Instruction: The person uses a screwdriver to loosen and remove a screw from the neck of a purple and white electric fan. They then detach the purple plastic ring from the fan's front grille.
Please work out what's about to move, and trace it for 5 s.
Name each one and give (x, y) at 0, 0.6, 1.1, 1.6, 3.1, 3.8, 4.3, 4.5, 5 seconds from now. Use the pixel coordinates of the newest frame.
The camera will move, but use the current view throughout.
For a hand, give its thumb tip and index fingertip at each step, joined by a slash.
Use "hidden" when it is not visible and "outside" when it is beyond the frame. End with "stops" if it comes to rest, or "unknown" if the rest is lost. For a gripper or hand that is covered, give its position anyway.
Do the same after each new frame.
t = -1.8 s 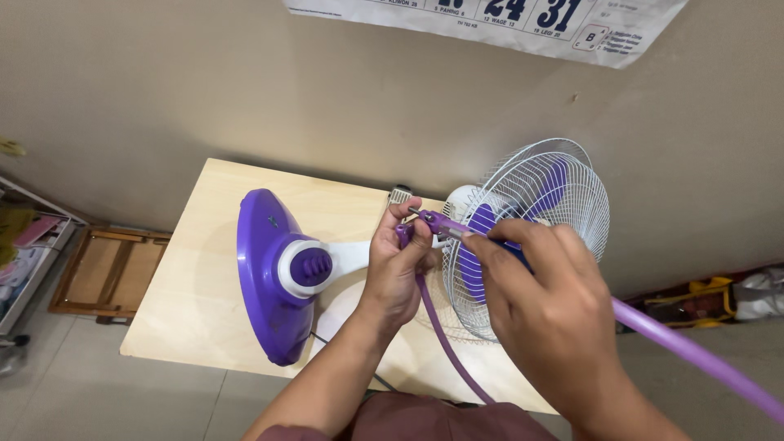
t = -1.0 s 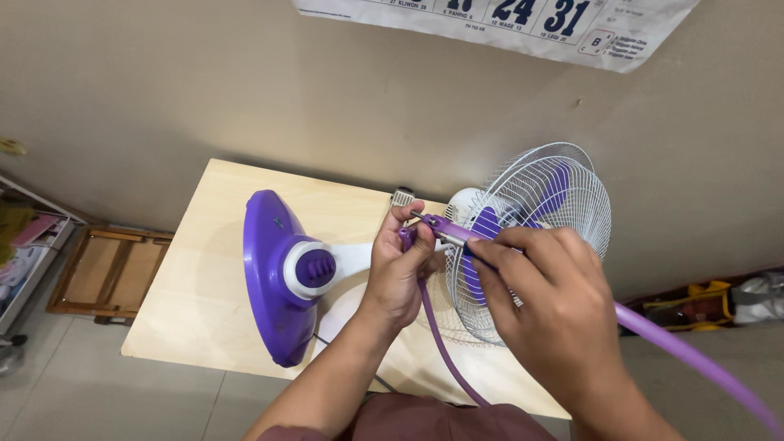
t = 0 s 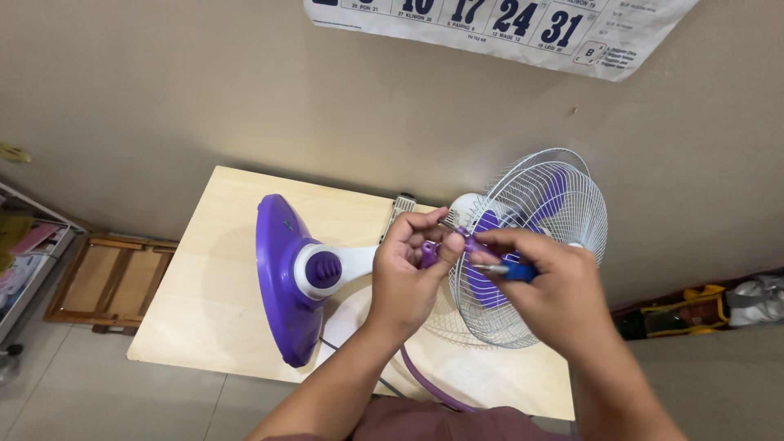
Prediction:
blue-handled screwdriver: (512, 271) (554, 258) (554, 248) (546, 248) (509, 244) (507, 254) (504, 253) (497, 249) (506, 256)
purple plastic grille ring: (429, 385) (469, 399) (486, 353) (489, 353) (478, 382) (474, 390) (469, 392) (475, 376) (477, 366)
left hand: (457, 238)/(446, 214) (490, 263)/(477, 242) (497, 246)/(483, 242) (495, 242)/(477, 246) (466, 237)/(471, 224) (464, 240)/(465, 205) (463, 241)/(462, 203) (459, 240)/(458, 200) (458, 247)/(455, 193)
right hand: (478, 264)/(484, 231) (513, 246)/(508, 228) (516, 241)/(510, 224) (509, 241)/(502, 226) (511, 259)/(513, 234) (501, 265)/(506, 231) (502, 258)/(510, 248) (504, 256)/(504, 239) (497, 264)/(507, 249)

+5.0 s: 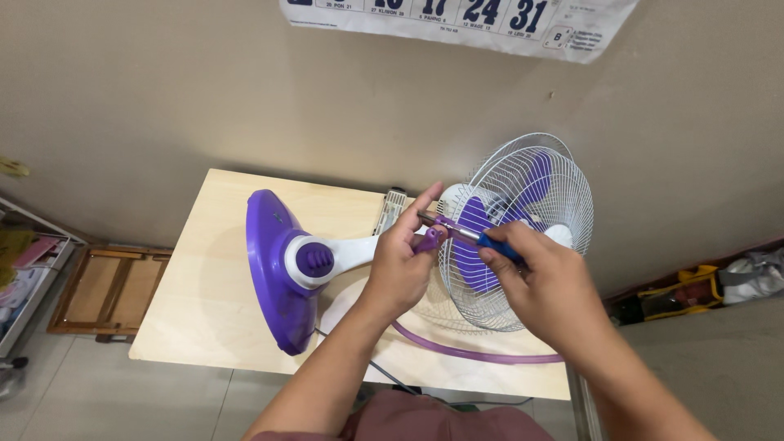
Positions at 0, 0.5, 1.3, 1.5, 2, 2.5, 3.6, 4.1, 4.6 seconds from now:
purple plastic grille ring: (468, 354) (471, 351) (474, 359) (475, 352) (475, 334) (474, 330) (473, 327) (474, 332) (475, 326)
left hand: (445, 239)/(440, 185) (446, 235)/(438, 181) (439, 222)/(418, 210) (441, 223)/(420, 210) (446, 222)/(423, 206) (445, 222)/(422, 204) (446, 232)/(425, 214) (453, 236)/(436, 207) (451, 232)/(433, 208)
right hand: (482, 252)/(492, 237) (490, 244)/(491, 222) (486, 243)/(483, 214) (484, 245)/(486, 226) (488, 243)/(490, 217) (500, 235)/(494, 226) (494, 253)/(499, 225) (515, 242)/(507, 232) (505, 247)/(515, 235)

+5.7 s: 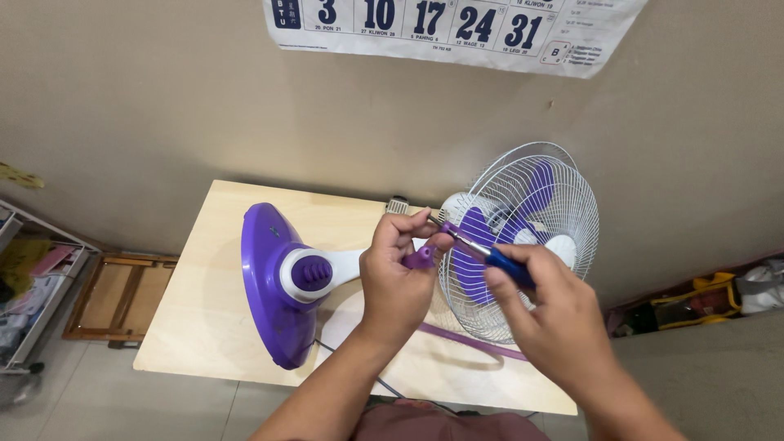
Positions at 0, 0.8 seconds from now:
right hand: (496, 267)/(504, 246) (491, 258)/(489, 241)

